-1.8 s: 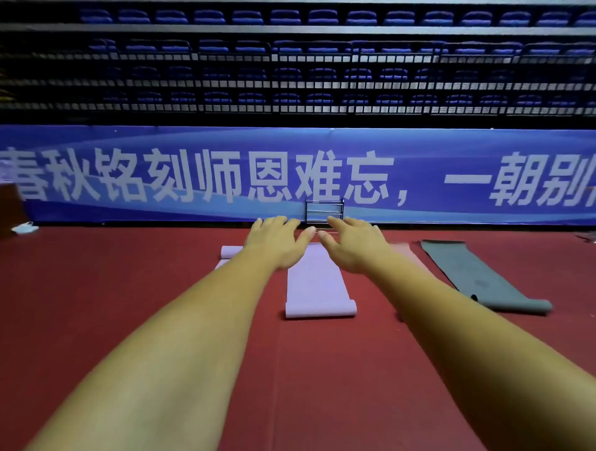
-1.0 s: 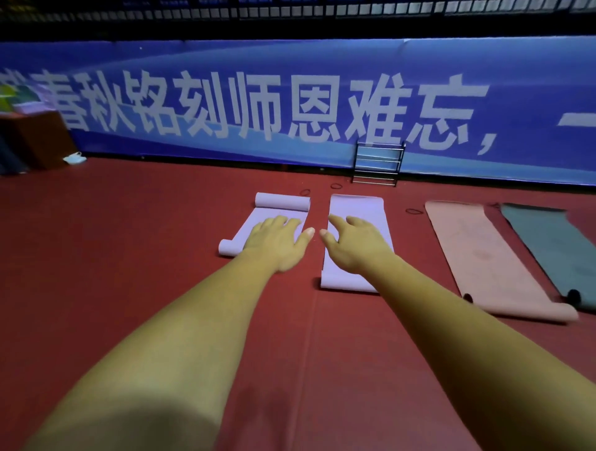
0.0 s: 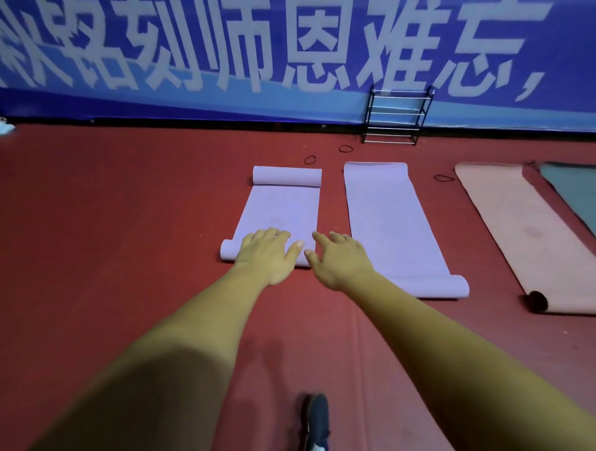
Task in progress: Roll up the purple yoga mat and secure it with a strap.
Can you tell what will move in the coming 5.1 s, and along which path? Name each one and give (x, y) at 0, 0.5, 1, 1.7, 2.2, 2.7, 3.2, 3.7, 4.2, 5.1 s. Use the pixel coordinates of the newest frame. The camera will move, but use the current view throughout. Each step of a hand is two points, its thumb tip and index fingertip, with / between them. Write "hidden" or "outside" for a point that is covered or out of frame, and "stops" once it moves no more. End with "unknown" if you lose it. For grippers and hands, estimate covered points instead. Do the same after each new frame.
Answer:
purple yoga mat with printed lines: (278, 213) (278, 213) (278, 213) (268, 228) (265, 237) (262, 249) (261, 259) (260, 268) (258, 275) (259, 280)
left hand: (298, 242)/(288, 233) (256, 198)/(253, 194) (248, 226)/(247, 221) (261, 251)/(260, 243) (257, 265)/(256, 258) (254, 283)/(252, 276) (253, 295)/(251, 286) (252, 304)/(252, 295) (250, 316)/(250, 306) (253, 317)/(248, 313)
right hand: (309, 249)/(315, 232) (271, 202)/(278, 197) (256, 229)/(262, 225) (266, 252)/(271, 244) (263, 269)/(270, 263) (260, 285)/(266, 275) (260, 296)/(267, 289) (259, 305)/(265, 300) (258, 316)/(264, 308) (258, 316)/(263, 313)

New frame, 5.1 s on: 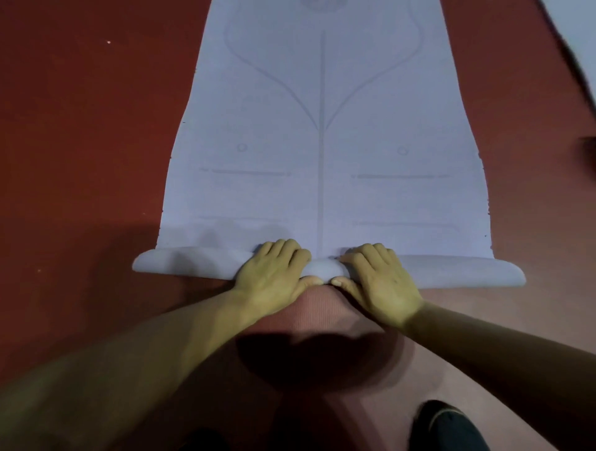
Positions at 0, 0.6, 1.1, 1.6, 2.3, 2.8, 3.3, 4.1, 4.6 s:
purple yoga mat with printed lines: (322, 149) (324, 135) (325, 127) (324, 118) (324, 107) (324, 103) (325, 97) (325, 90) (326, 83)
left hand: (316, 274)/(295, 259) (317, 251)/(297, 243) (318, 245)/(301, 237) (314, 254)/(307, 228) (316, 234)/(311, 213) (316, 213)/(309, 203) (317, 213)/(314, 197) (318, 199)/(314, 180) (320, 190)/(314, 176)
right hand: (336, 274)/(346, 258) (337, 251)/(336, 243) (341, 247)/(342, 244) (337, 247)/(337, 235) (339, 227)/(341, 218) (338, 228)/(343, 208) (338, 218)/(343, 200) (335, 203)/(341, 186) (337, 196)/(342, 176)

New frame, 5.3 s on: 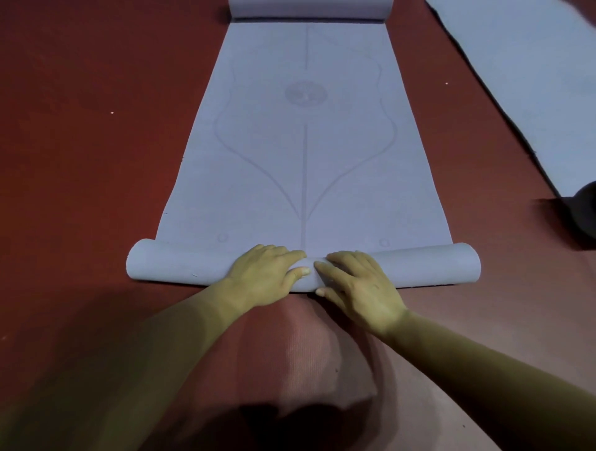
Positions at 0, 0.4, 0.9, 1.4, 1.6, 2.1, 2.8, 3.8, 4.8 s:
left hand: (306, 267)/(304, 253) (300, 281)/(295, 252) (299, 270)/(297, 248) (298, 262)/(297, 242) (300, 268)/(300, 240) (300, 261)/(305, 235) (299, 288)/(305, 260) (299, 274)/(306, 245) (298, 279)/(301, 247)
right hand: (321, 284)/(323, 263) (320, 272)/(319, 255) (322, 276)/(324, 255) (317, 270)/(324, 245) (318, 266)/(324, 242) (317, 263)/(323, 238) (318, 290)/(324, 261) (322, 275)/(327, 253) (323, 279)/(325, 252)

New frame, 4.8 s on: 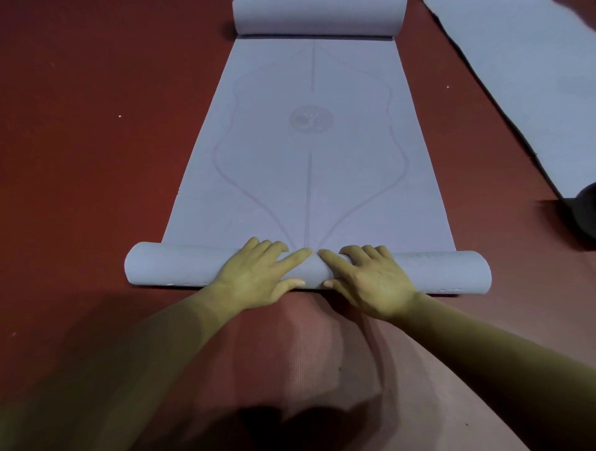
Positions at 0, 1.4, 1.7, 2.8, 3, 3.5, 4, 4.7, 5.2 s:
left hand: (301, 278)/(304, 246) (304, 274)/(306, 241) (309, 276)/(307, 234) (306, 287)/(311, 247) (305, 275)/(310, 241) (306, 279)/(312, 247) (304, 284)/(310, 250) stops
right hand: (326, 278)/(327, 252) (323, 271)/(329, 244) (318, 273)/(330, 234) (321, 280)/(331, 246) (320, 279)/(334, 239) (323, 282)/(334, 246) (322, 296)/(332, 257) stops

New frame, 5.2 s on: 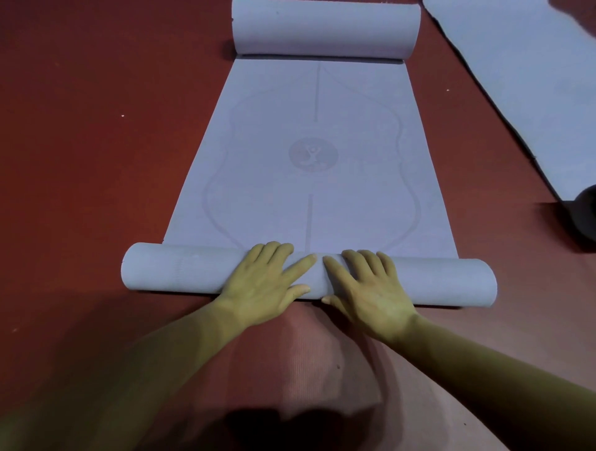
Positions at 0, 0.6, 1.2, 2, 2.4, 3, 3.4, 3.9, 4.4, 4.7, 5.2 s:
purple yoga mat with printed lines: (312, 170) (313, 166) (313, 174) (314, 168) (313, 163) (314, 158) (314, 153) (317, 149) (324, 139) (328, 122) (321, 109)
left hand: (306, 286)/(307, 250) (305, 278)/(309, 247) (305, 286)/(310, 254) (303, 276)/(301, 250) (300, 267)/(301, 243) (306, 256)/(307, 234) (312, 244)/(311, 223) (312, 227)/(308, 206) (315, 197)/(309, 187) (306, 209)/(307, 186) (308, 174)/(305, 164)
right hand: (325, 293)/(335, 257) (323, 281)/(332, 245) (322, 293)/(328, 255) (327, 281)/(334, 248) (327, 274)/(337, 239) (331, 256)/(338, 230) (333, 246)/(343, 220) (337, 232)/(350, 208) (334, 212)/(347, 192) (336, 195)/(345, 183) (332, 189)/(344, 170)

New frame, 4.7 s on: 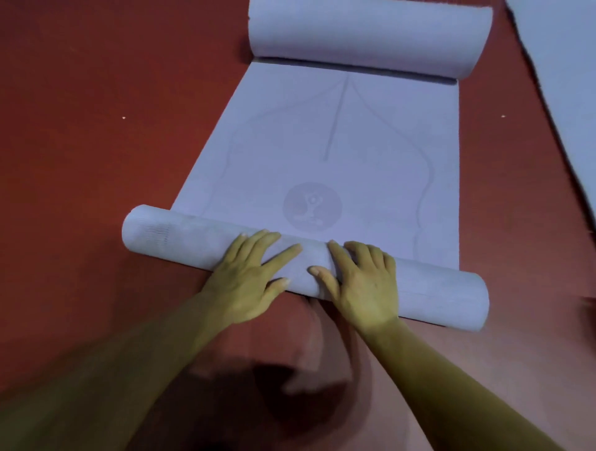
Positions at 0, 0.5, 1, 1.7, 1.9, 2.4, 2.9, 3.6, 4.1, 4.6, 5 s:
purple yoga mat with printed lines: (326, 172) (323, 151) (320, 127) (328, 116) (331, 112) (332, 102) (336, 93) (348, 79) (348, 68) (346, 61) (344, 57)
left hand: (284, 276)/(292, 244) (295, 230)/(296, 213) (303, 207)/(307, 201) (309, 193)/(309, 179) (310, 177)/(308, 162) (316, 159)/(312, 152) (320, 155)/(318, 147) (330, 130)/(322, 119) (331, 114)/(330, 112) (335, 101)/(333, 104) (338, 99)/(339, 91)
right hand: (320, 264)/(338, 244) (319, 253)/(340, 228) (315, 235)/(338, 210) (318, 205)/(341, 184) (320, 197)/(342, 177) (327, 190)/(351, 167) (330, 180)/(355, 154) (341, 146)/(356, 130) (348, 131)/(367, 116) (345, 122)/(365, 103) (354, 98)/(373, 88)

